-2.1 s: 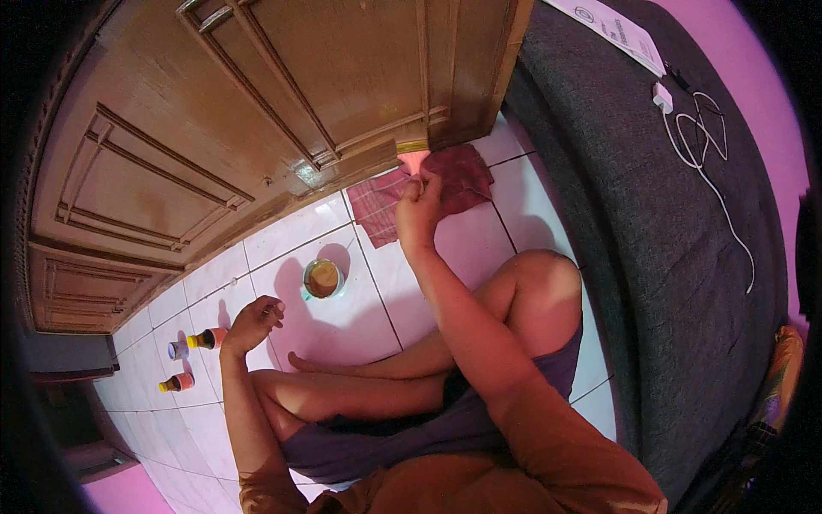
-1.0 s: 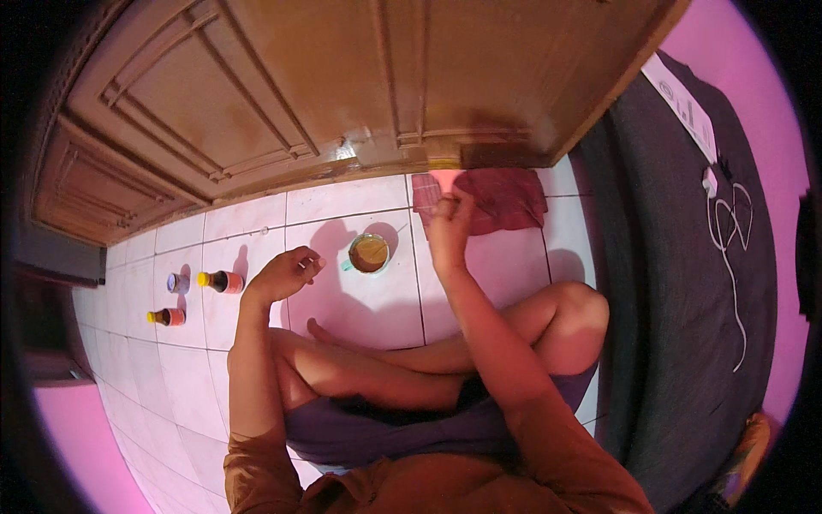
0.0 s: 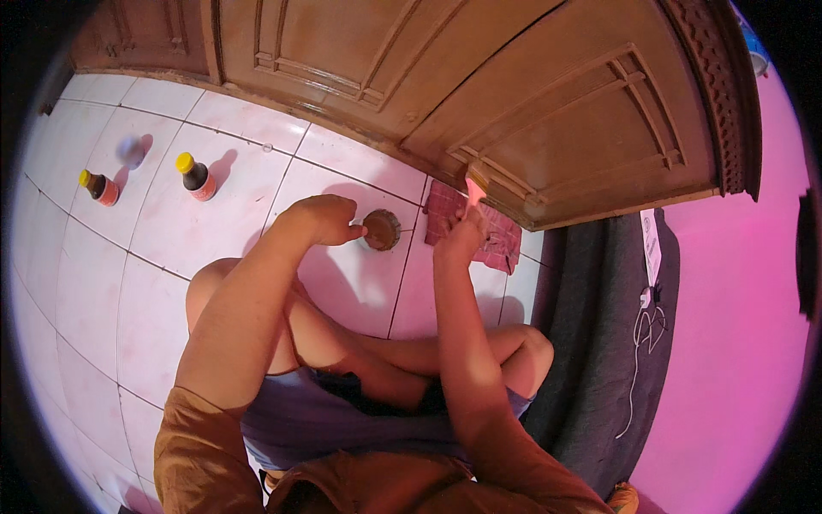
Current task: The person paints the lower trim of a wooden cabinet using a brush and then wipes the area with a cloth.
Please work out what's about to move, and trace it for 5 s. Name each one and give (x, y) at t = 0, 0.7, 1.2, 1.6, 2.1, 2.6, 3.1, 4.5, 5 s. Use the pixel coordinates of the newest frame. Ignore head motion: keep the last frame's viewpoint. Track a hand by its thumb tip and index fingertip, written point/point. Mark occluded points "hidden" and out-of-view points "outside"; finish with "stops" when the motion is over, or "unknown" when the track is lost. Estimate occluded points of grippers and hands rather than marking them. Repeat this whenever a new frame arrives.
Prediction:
pink-handled paintbrush: (475, 188) (483, 192) (478, 194) (481, 199) (515, 218) (520, 224) stops
right hand: (477, 210)/(476, 212) (484, 214)/(483, 210) (480, 215)/(480, 210) (478, 216)/(477, 212) (510, 233)/(509, 230) (510, 236)/(509, 231) (520, 236)/(520, 230) (518, 233)/(516, 232) (517, 234)/(513, 233)

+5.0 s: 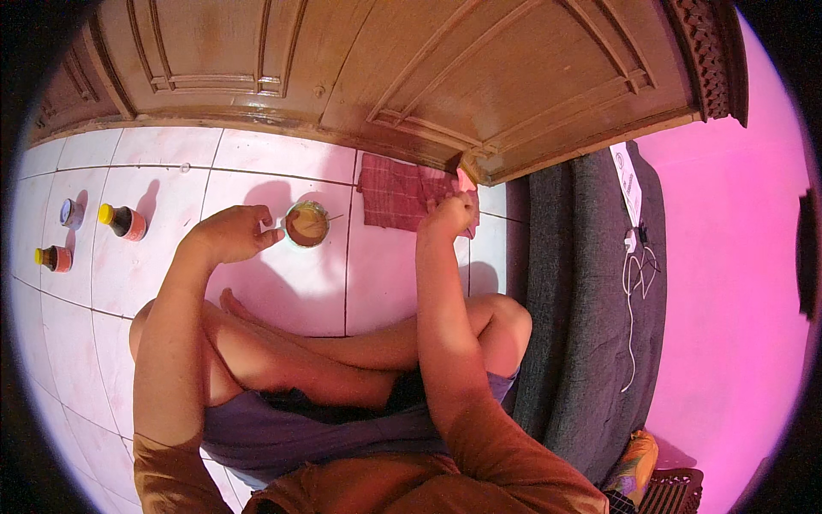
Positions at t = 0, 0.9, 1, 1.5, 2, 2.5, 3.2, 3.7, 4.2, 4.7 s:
right hand: (464, 193)/(459, 193) (468, 187)/(471, 182) (459, 187)/(461, 183) (464, 190)/(460, 188) (467, 191)/(463, 185) (460, 194)/(461, 189) (441, 175)/(447, 173) (467, 212)/(477, 203) (484, 198)/(491, 184) (477, 198)/(486, 187)

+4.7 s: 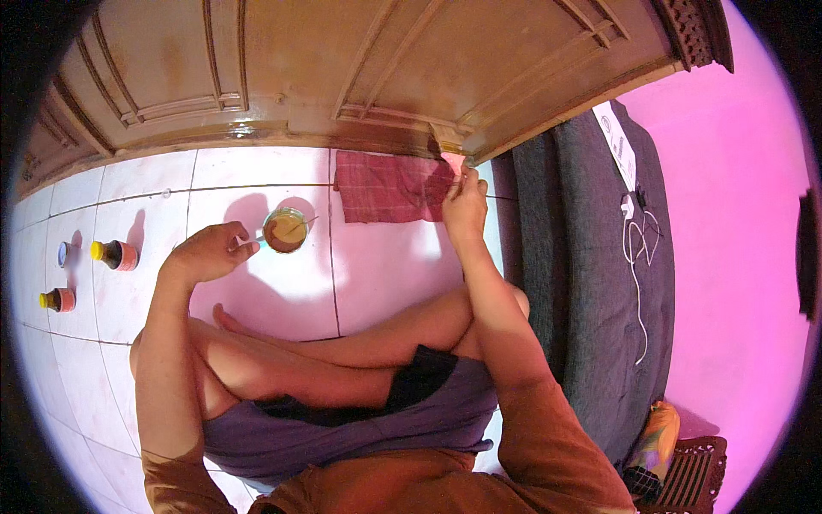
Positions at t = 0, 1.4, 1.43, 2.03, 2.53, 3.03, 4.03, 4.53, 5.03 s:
pink-handled paintbrush: (453, 158) (460, 167) (459, 166) (470, 162) (471, 160) (471, 161) (473, 160) (475, 176) (476, 169)
left hand: (257, 248)/(243, 244) (253, 248)/(240, 245) (253, 247)/(240, 245) (251, 254)/(239, 251) (231, 254)/(221, 256) (217, 271)/(203, 283) (223, 292)/(207, 307) stops
right hand: (457, 180)/(466, 167) (466, 185)/(473, 177) (464, 185)/(471, 176) (479, 183)/(484, 168) (483, 181)/(484, 167) (478, 181)/(478, 164) (475, 184)/(479, 169) (477, 195)/(475, 184) (481, 184)/(473, 185)

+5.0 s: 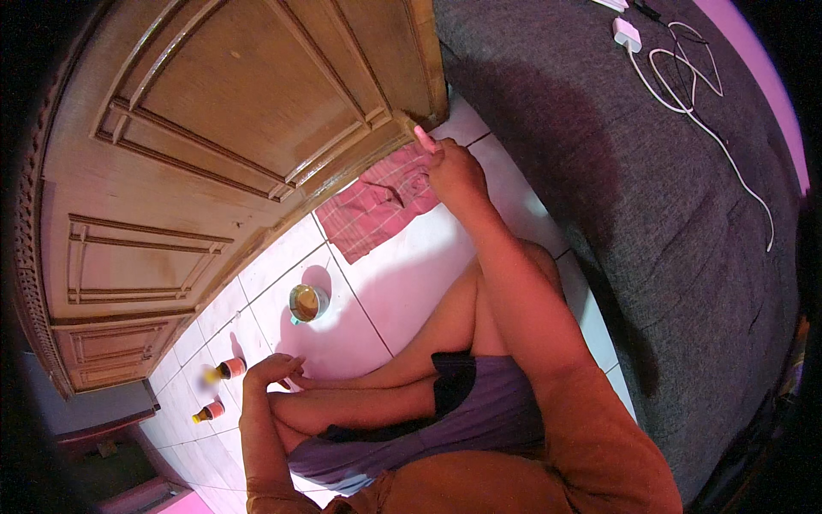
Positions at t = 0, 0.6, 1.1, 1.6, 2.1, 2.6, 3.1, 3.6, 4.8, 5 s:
pink-handled paintbrush: (423, 136) (407, 145) (417, 140) (343, 185) (377, 155) (297, 226) (306, 215) (294, 213) (273, 231) (264, 215)
left hand: (303, 357)/(301, 372) (305, 355)/(302, 370) (306, 352)/(303, 370) (310, 350)/(305, 369) (317, 339)/(313, 357) (313, 349)/(309, 366) stops
right hand: (435, 147)/(437, 150) (423, 154)/(423, 151) (425, 149)/(426, 151) (359, 200)/(363, 193) (384, 168)/(382, 171) (312, 239)/(315, 228) (322, 230)/(327, 218) (310, 229)/(305, 211) (294, 240)/(280, 224) (285, 227)/(273, 209)

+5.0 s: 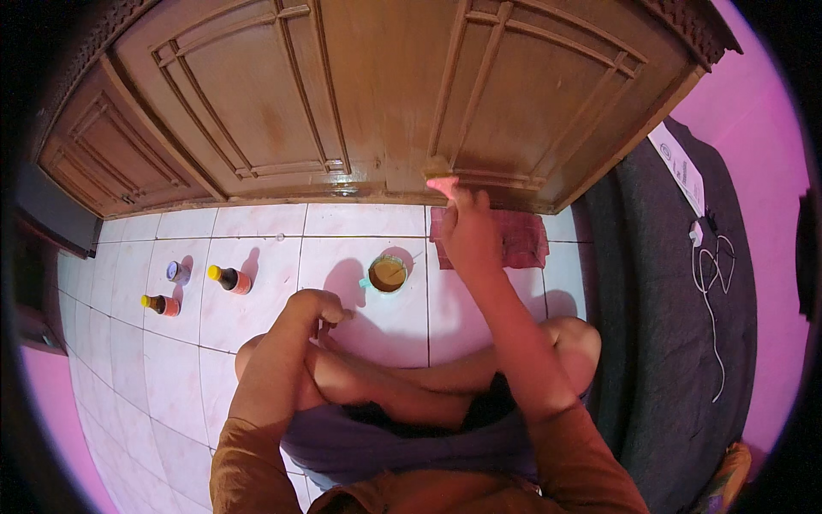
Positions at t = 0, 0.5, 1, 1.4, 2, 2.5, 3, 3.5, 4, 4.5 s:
pink-handled paintbrush: (443, 184) (466, 177) (482, 157) (510, 114) (542, 241) (523, 237) (537, 241) (546, 239) (557, 237) (554, 229)
left hand: (354, 318)/(330, 330) (356, 318)/(330, 330) (354, 319)/(329, 330) (350, 320)/(325, 332) (335, 329)/(318, 334) (319, 330)/(305, 335) (341, 338)/(319, 331) (341, 334)/(315, 316) (352, 345)/(333, 328) (370, 379)/(363, 359)
right hand: (455, 206)/(455, 186) (486, 198)/(491, 178) (506, 186)/(502, 163) (521, 160)/(528, 137) (550, 264)/(555, 248) (536, 255)/(536, 247) (542, 257)/(543, 254) (555, 259)/(553, 255) (566, 256)/(566, 253) (564, 252)/(555, 249)

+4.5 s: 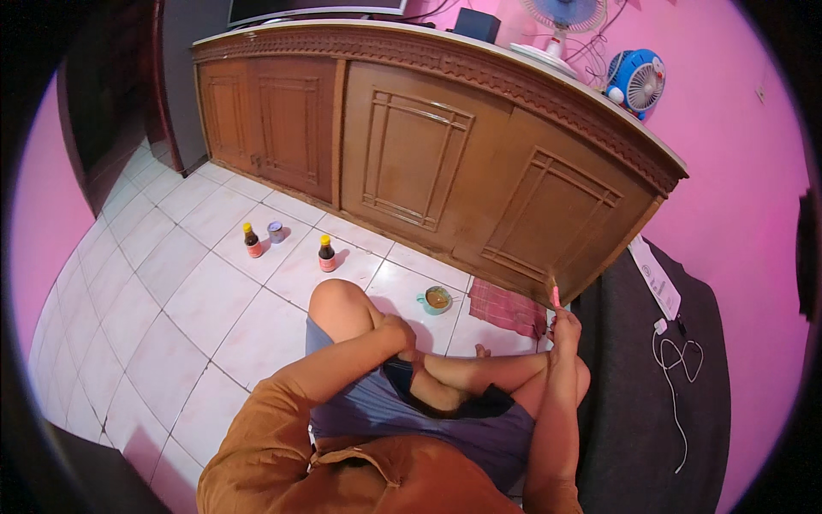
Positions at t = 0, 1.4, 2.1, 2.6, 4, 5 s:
pink-handled paintbrush: (555, 293) (515, 303) (491, 285) (503, 289) (467, 285) (457, 290)
left hand: (404, 356)/(402, 345) (414, 247)/(400, 257) (413, 300)/(405, 299) (414, 305)/(413, 303) (425, 308)/(417, 309) (426, 309)/(418, 310)
right hand: (558, 308)/(553, 307) (525, 317)/(523, 314) (507, 289)/(505, 291) (520, 292)/(515, 295) (474, 279)/(475, 288) (463, 281)/(466, 290)

